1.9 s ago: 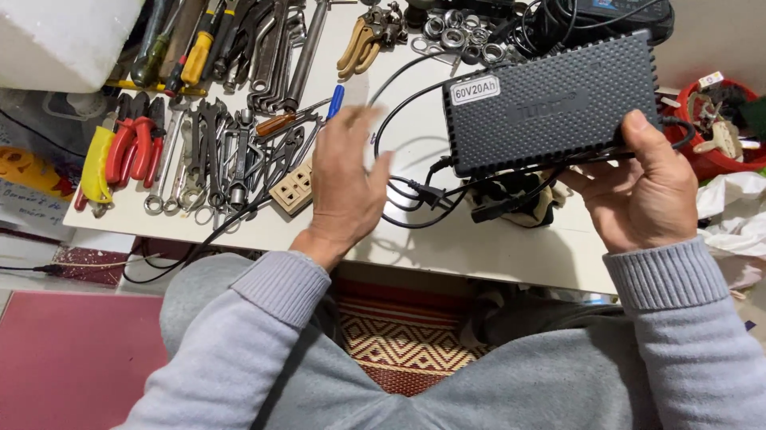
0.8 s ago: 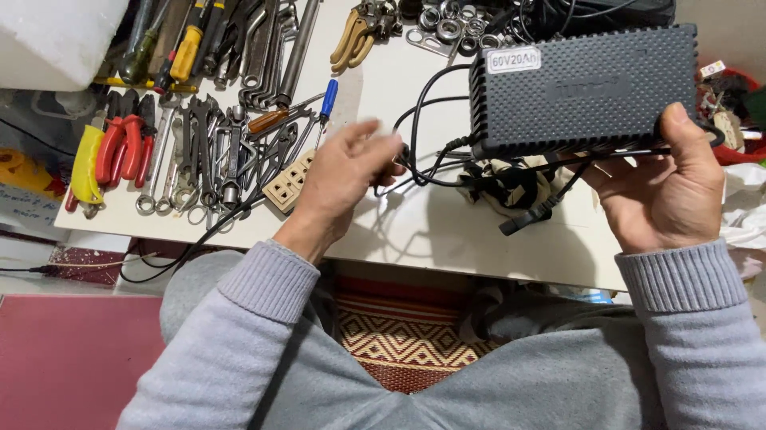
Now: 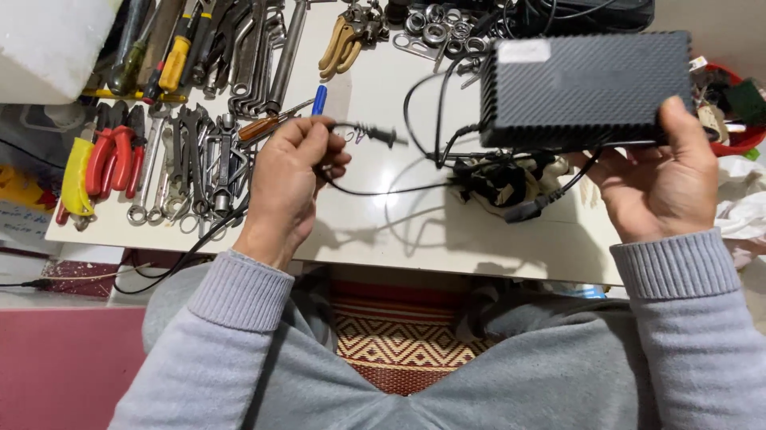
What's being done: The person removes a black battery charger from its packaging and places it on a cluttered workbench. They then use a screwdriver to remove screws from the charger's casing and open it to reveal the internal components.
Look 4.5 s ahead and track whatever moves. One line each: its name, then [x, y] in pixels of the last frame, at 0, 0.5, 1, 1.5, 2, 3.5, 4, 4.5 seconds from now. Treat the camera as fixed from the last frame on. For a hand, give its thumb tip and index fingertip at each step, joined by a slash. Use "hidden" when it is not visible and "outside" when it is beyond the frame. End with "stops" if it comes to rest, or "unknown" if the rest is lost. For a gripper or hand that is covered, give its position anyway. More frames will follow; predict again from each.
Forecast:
black battery charger: [585, 91] [565, 92] [517, 119] [486, 82] [402, 28] hidden hidden outside
black power cord with plug: [381, 135] [375, 188] [375, 188] [375, 188] [375, 188] hidden hidden hidden
left hand: [325, 131]/[336, 126] [369, 116]/[365, 98] [505, 207]/[457, 71] [490, 126]/[440, 76] [374, 24]/[406, 13] unknown
right hand: [670, 103]/[640, 98] [652, 105]/[627, 95] [577, 119]/[587, 106] [580, 124]/[601, 97] [563, 182]/[550, 140] [612, 200]/[617, 158] unknown

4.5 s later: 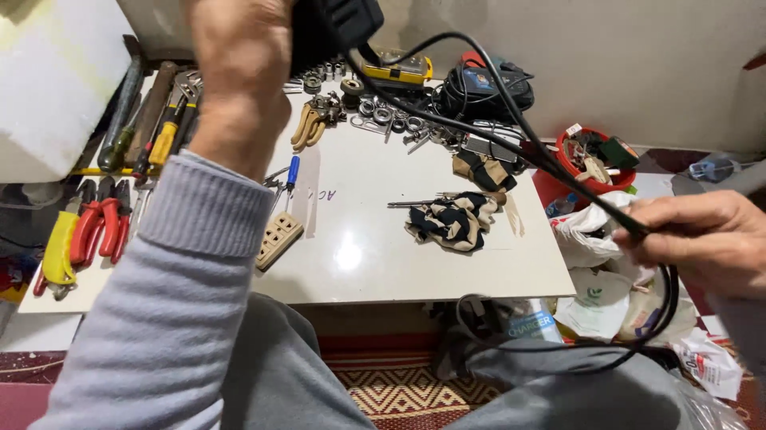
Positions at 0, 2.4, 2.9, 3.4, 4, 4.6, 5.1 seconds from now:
black battery charger: [329, 29] [379, 134] [370, 153] [387, 154] [395, 157] [400, 190] [403, 211]
left hand: outside/[291, 17] [371, 181]/[342, 95] [368, 194]/[339, 114] [394, 194]/[350, 121] [399, 197]/[358, 133] [402, 233]/[364, 176] [406, 253]/[376, 193]

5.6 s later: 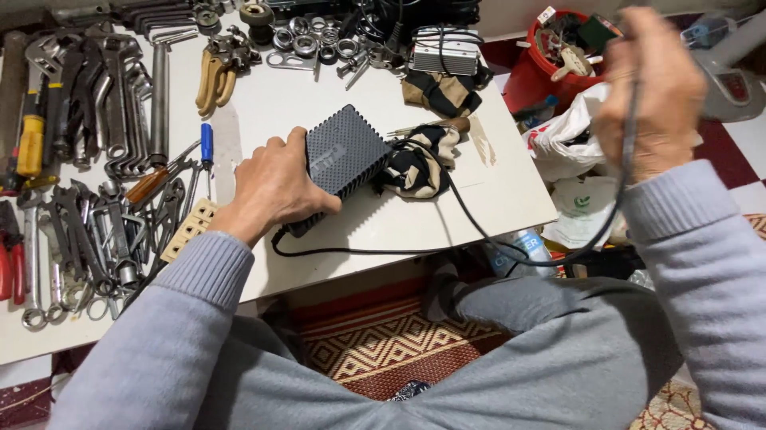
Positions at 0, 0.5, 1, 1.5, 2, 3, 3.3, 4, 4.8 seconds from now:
black battery charger: [337, 158] [326, 148] [314, 150] [301, 154] [293, 146] [302, 154] stops
black power cord with plug: [461, 245] [461, 245] [461, 245] [461, 245] [461, 245] [377, 257] [339, 283] [274, 321] [334, 400]
wooden-handled screwdriver: [443, 124] [443, 124] [443, 124] [418, 124] [409, 127] [429, 142] stops
left hand: [343, 208]/[301, 138] [330, 194]/[292, 127] [319, 193]/[283, 129] [305, 200]/[266, 137] [300, 193]/[253, 131] [351, 204]/[341, 205] [392, 316]/[377, 309] [341, 298]/[372, 297] [155, 349]/[194, 396]
right hand: [619, 49]/[619, 16] [483, 143]/[465, 116] [475, 156]/[468, 128] [428, 158]/[419, 132] [417, 151]/[431, 134] [406, 259]/[413, 252] [381, 287]/[390, 284] [375, 314]/[359, 295] [455, 306]/[444, 302]

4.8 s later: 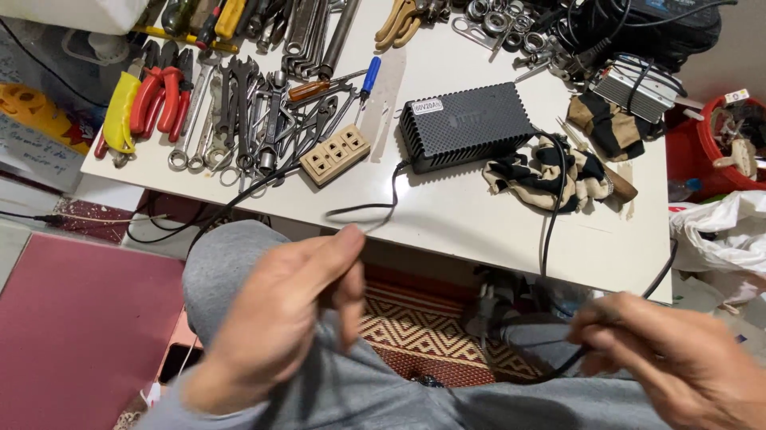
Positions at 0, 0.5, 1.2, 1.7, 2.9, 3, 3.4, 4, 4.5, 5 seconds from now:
black power cord with plug: [563, 368] [578, 286] [417, 191] [447, 173] [378, 163] [366, 154] [357, 129] [326, 138] [321, 139] [318, 142]
left hand: [354, 236]/[363, 293] [474, 211]/[472, 224] [527, 246]/[527, 237] [512, 272]/[478, 277] [405, 199]/[393, 144] [381, 191]/[367, 128] [339, 181]/[308, 150] [325, 178]/[311, 154] [318, 172]/[312, 155] [315, 167]/[313, 157]
right hand: [595, 336]/[577, 326] [607, 296]/[531, 259] [581, 248]/[584, 216] [505, 168]/[484, 161] [418, 170]/[412, 158] [405, 157]/[401, 145] [386, 127]/[386, 126] [348, 134]/[351, 133] [347, 132]/[351, 137] [345, 133]/[347, 141]

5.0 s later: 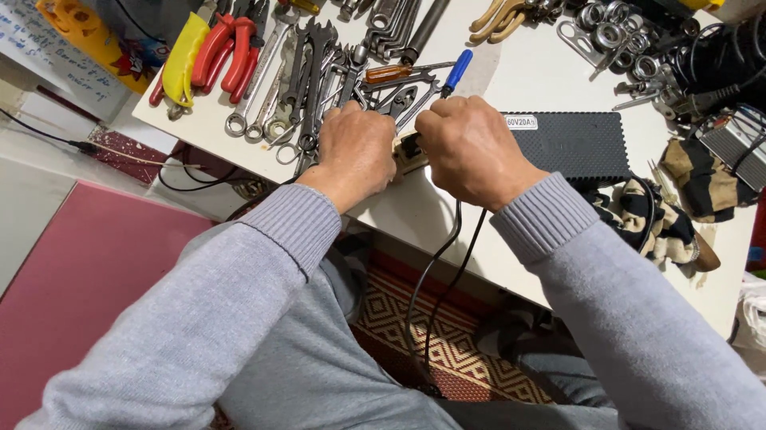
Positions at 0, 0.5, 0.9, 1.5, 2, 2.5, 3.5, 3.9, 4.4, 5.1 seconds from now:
left hand: [381, 161]/[382, 149] [381, 162]/[381, 152] [376, 157]/[381, 147] [376, 159]/[381, 148] [379, 161]/[381, 144] [379, 160]/[383, 143] [383, 161]/[387, 143] [383, 160]/[390, 142] [393, 146]/[395, 142] [386, 153]/[393, 147]
right hand: [433, 136]/[432, 145] [421, 138]/[428, 146] [399, 138]/[405, 141] [404, 150]/[420, 146] [409, 146]/[420, 147] [402, 151]/[420, 147] [421, 151]/[425, 148] [423, 152]/[423, 146] [404, 153]/[422, 142] [428, 136]/[435, 144]

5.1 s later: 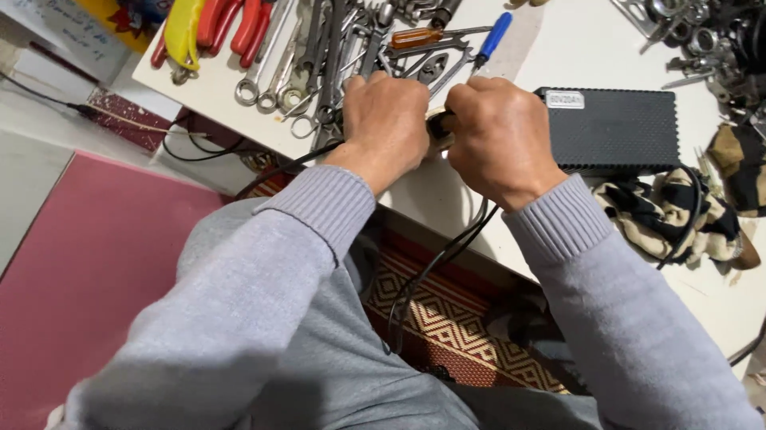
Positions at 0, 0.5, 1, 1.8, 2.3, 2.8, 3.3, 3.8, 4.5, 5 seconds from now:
black power cord with plug: [439, 125] [437, 125] [452, 121] [478, 115] [471, 116] [471, 119] [469, 117] [472, 114] [474, 110] [465, 114]
beige power strip: [434, 131] [433, 136] [425, 126] [450, 127] [447, 128] [442, 128] [445, 126] [445, 127] [456, 126] [454, 121]
left hand: [407, 132]/[416, 125] [409, 133]/[419, 124] [408, 131]/[415, 125] [445, 157]/[422, 126] [443, 156]/[422, 127] [417, 139]/[418, 129] [419, 141]/[422, 121] [436, 152]/[421, 121] [437, 132]/[435, 115] [434, 125]/[434, 121]
right hand: [458, 115]/[466, 125] [448, 114]/[462, 116] [444, 123]/[457, 124] [485, 100]/[497, 107] [485, 99]/[505, 111] [472, 112]/[487, 107] [467, 118]/[483, 115] [459, 111]/[484, 117] [463, 110]/[485, 113] [469, 115]/[485, 116]

